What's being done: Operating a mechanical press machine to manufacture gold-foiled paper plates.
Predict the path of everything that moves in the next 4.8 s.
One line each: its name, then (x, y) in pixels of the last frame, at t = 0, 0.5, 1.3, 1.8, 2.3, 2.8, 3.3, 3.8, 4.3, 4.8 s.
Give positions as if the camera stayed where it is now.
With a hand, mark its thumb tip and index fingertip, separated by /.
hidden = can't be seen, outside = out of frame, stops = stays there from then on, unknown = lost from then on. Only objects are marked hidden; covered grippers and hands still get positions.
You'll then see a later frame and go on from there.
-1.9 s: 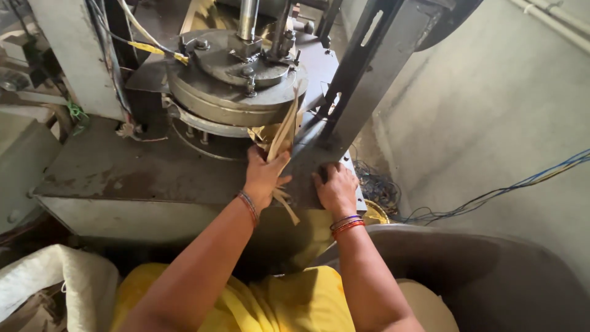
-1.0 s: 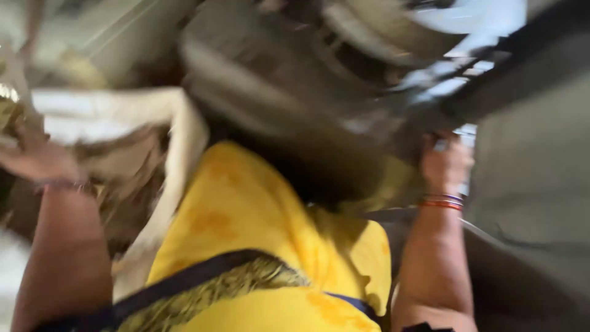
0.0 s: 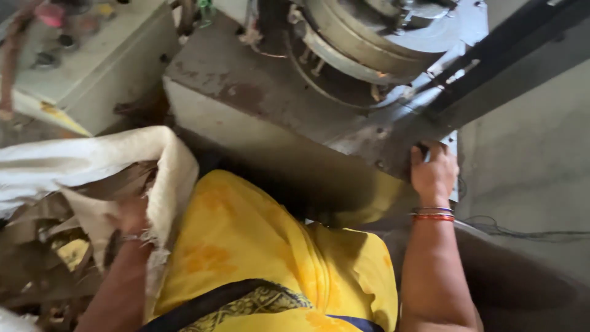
gold-foiled paper plate: hidden hidden (413, 38) (332, 202) (309, 221) (299, 224) (297, 221) (296, 220) (301, 220) (330, 218)
left hand: (87, 207)/(105, 174) (177, 121)/(177, 111) (369, 71)/(376, 48) (282, 240)/(295, 232) (310, 237)/(317, 212) (300, 246)/(298, 237) (297, 242)/(298, 237) (298, 240)/(298, 233) (302, 242)/(301, 240) (309, 219)/(315, 204)
right hand: (414, 148)/(427, 142) (414, 152)/(424, 147) (419, 155)/(429, 151) (408, 156)/(419, 153) (330, 253)/(331, 232) (311, 244)/(314, 234) (337, 223)/(336, 224) (317, 243)/(319, 237) (342, 229)/(343, 225) (333, 254)/(346, 222)

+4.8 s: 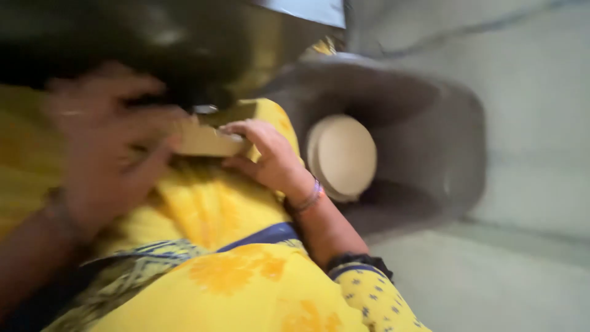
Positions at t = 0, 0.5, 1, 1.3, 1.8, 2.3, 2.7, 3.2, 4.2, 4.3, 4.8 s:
gold-foiled paper plate: (198, 136) (356, 135) (350, 172) (353, 186) stops
left hand: (171, 146)/(172, 122) (151, 133)/(146, 114) (106, 88)/(90, 63) outside outside outside outside outside outside outside outside
right hand: (232, 169)/(233, 127) (370, 170)/(371, 163) (359, 195)/(379, 201) (355, 151)/(378, 148) (306, 50)/(327, 22) (284, 16)/outside (286, 13)/outside (281, 19)/(296, 3) (297, 14)/(309, 11) (296, 4)/outside (303, 10)/outside

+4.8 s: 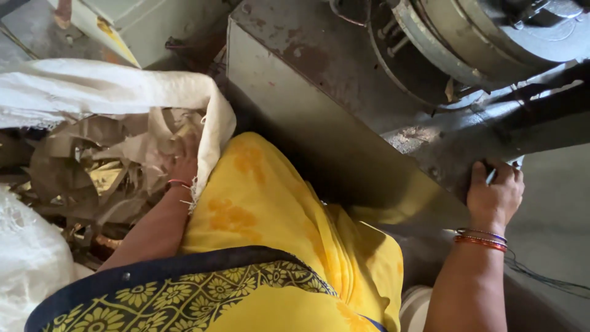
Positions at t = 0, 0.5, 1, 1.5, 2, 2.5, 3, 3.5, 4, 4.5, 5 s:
gold-foiled paper plate: hidden hidden (470, 43) (499, 31) (465, 146) (377, 205) (332, 192) (333, 191) (339, 189) (380, 200) (429, 298)
left hand: (198, 156)/(196, 132) (190, 134)/(193, 116) (329, 91)/(345, 56) (460, 69)/(476, 32) (371, 176)/(375, 180) (353, 208)/(369, 173) (335, 232)/(341, 216) (339, 229)/(346, 212) (336, 226)/(337, 221) (355, 198)/(373, 168) (344, 181)/(353, 165)
right hand: (480, 165)/(490, 162) (473, 166)/(488, 164) (470, 165)/(484, 163) (473, 169)/(486, 169) (476, 168)/(489, 167) (411, 220)/(419, 191) (341, 230)/(345, 222) (350, 227)/(351, 220) (370, 220)/(370, 220) (379, 239)/(402, 223) outside

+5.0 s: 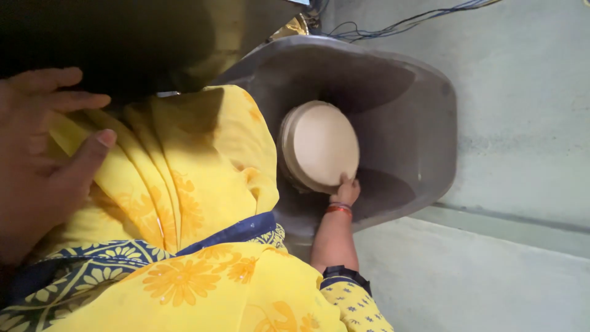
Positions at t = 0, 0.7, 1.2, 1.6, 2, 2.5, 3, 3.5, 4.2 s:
gold-foiled paper plate: (324, 146) (336, 171) (330, 180) stops
left hand: (108, 135)/(94, 106) outside outside outside outside outside outside outside outside
right hand: (344, 171)/(350, 169) (352, 159)/(371, 160) (294, 30)/(313, 3) (260, 8)/outside (261, 14)/outside (255, 18)/outside (257, 13)/outside (256, 16)/outside (257, 9)/outside

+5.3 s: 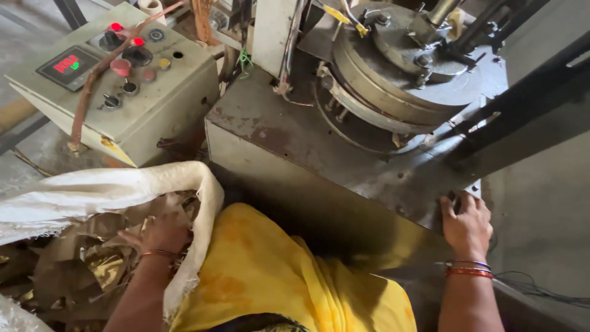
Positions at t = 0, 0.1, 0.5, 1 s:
left hand: (185, 223)/(179, 215) (187, 211)/(176, 197) (246, 161)/(240, 134) (370, 139)/(385, 115)

